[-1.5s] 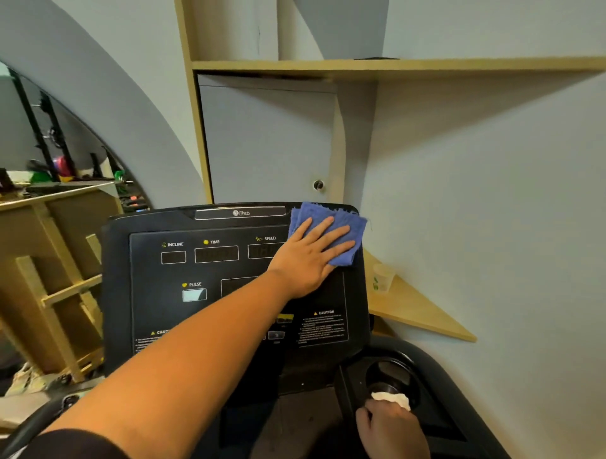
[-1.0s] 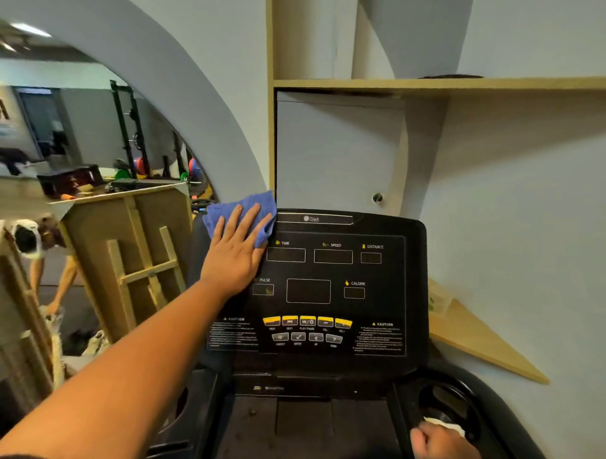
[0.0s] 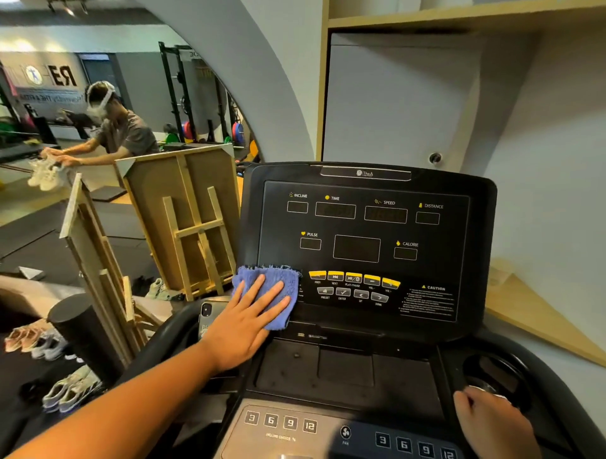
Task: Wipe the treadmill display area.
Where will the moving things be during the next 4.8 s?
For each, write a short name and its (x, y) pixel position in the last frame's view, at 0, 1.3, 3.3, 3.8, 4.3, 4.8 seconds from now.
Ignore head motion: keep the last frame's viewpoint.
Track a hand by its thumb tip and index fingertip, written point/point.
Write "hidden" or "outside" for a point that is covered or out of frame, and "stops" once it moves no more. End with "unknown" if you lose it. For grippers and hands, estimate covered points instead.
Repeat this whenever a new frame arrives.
blue cleaning cloth: (267, 294) (442, 285) hidden hidden (266, 191) (283, 297)
left hand: (272, 324)/(285, 294) (431, 312)/(459, 295) unknown
right hand: (462, 383)/(458, 397) (462, 408)/(472, 426) (462, 388)/(464, 407) (460, 386)/(464, 408) (461, 389)/(465, 411) (465, 391)/(469, 416)

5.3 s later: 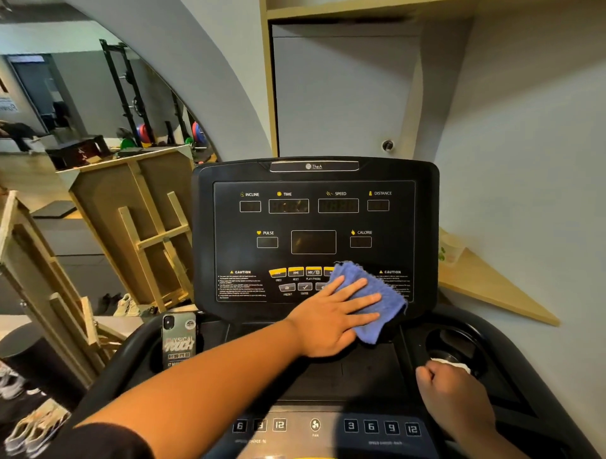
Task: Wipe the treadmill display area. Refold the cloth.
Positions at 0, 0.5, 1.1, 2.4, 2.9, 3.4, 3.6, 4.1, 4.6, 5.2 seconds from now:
blue cleaning cloth: (367, 300) (410, 328) (355, 360) (383, 357) (327, 353) (321, 352) (321, 359) (322, 361) (338, 363) (358, 411)
left hand: (358, 329)/(375, 312) (387, 301)/(406, 308) (331, 330)/(342, 325) (359, 345)/(370, 326) (327, 301)/(338, 309) (310, 301)/(328, 307) (300, 297)/(322, 299) (302, 306)/(323, 298) (305, 351)/(307, 343) (354, 391)/(365, 369)
right hand: (424, 366)/(431, 389) (451, 311)/(416, 306) (392, 323)/(371, 324) (367, 255)/(373, 279) (373, 322)/(347, 352) (368, 319)/(362, 305) (372, 324)/(353, 319) (366, 329)/(359, 310) (363, 352)/(357, 341) (348, 348)/(343, 330)

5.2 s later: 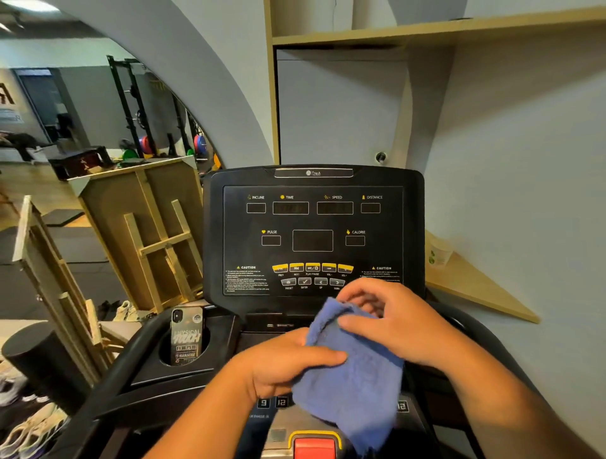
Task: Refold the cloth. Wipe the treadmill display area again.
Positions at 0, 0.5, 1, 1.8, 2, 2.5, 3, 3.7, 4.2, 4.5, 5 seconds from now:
blue cleaning cloth: (350, 374) (228, 176) (237, 222) (266, 179) (302, 220) (347, 241) (393, 229) (381, 249) (350, 257) (277, 189) (222, 195)
left hand: (347, 358)/(358, 343) (227, 205)/(223, 172) (253, 241)/(244, 210) (292, 194)/(276, 164) (318, 245)/(318, 213) (362, 264)/(364, 232) (406, 252)/(413, 220) (382, 272)/(399, 245) (353, 281)/(369, 254) (300, 210)/(294, 178) (248, 212)/(238, 184)
right hand: (343, 321)/(338, 306) (395, 347)/(404, 334) (406, 341)/(408, 352) (400, 339)/(406, 334) (394, 347)/(402, 344) (404, 331)/(406, 343) (405, 331)/(408, 344) (404, 332)/(407, 341) (403, 328)/(404, 343) (400, 332)/(405, 347) (400, 327)/(401, 337)

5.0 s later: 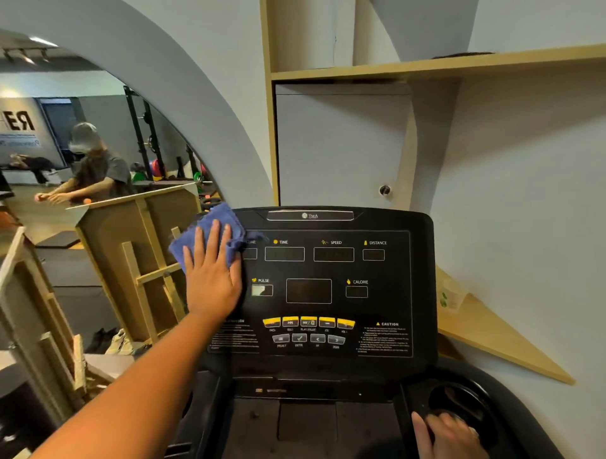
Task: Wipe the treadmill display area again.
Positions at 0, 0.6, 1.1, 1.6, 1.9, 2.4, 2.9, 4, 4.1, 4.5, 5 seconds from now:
blue cleaning cloth: (208, 240) (316, 263) (313, 244) (349, 301) (349, 284) (221, 248) (240, 345) (366, 243) (388, 285) (365, 363) (207, 422)
left hand: (237, 258)/(227, 228) (327, 290)/(335, 256) (349, 253)/(323, 226) (351, 328)/(369, 298) (364, 317)/(374, 282) (244, 271)/(241, 239) (250, 377)/(266, 343) (390, 269)/(392, 236) (399, 317)/(412, 284) (373, 395)/(388, 370) (182, 396)/(203, 404)
right hand: (410, 397)/(411, 407) (416, 420)/(422, 447) (413, 410)/(416, 423) (420, 425)/(427, 455) (417, 413)/(418, 423) (414, 420)/(421, 447) (413, 407)/(414, 412) (419, 414)/(418, 431) (421, 416)/(421, 433) (418, 420)/(425, 449) (418, 422)/(428, 448)

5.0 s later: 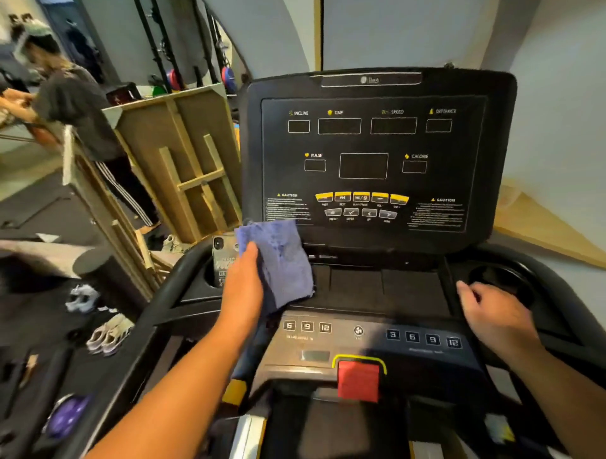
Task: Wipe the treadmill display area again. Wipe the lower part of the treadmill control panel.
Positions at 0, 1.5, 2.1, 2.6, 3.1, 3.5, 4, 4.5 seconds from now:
blue cleaning cloth: (276, 262) (362, 337) (424, 364) (440, 359) (393, 337) (279, 328) (433, 356) (280, 332)
left hand: (253, 241)/(271, 248) (399, 364)/(383, 318) (449, 413)/(451, 364) (458, 400)/(463, 355) (420, 373)/(416, 330) (316, 336)/(297, 306) (454, 398)/(459, 353) (315, 343)/(300, 310)
right hand: (462, 283)/(467, 304) (510, 382)/(496, 401) (506, 387)/(492, 401) (507, 392)/(496, 414) (510, 397)/(500, 420) (510, 395)/(500, 417) (509, 395)/(503, 425) (511, 397)/(503, 424)

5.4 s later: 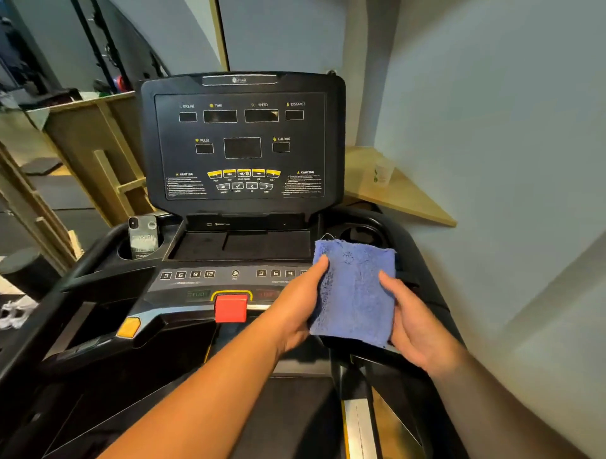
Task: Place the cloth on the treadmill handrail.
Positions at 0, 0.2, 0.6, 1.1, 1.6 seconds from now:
blue cleaning cloth: (353, 292) (354, 301) (358, 302) (378, 321) (378, 360)
left hand: (327, 259)/(348, 274) (338, 285)/(348, 284) (315, 284)/(334, 276) (378, 286)/(385, 274) (388, 356)/(381, 330)
right hand: (376, 275)/(355, 273) (370, 299)/(359, 288) (388, 305)/(371, 294) (404, 340)/(388, 336) (395, 374)/(384, 368)

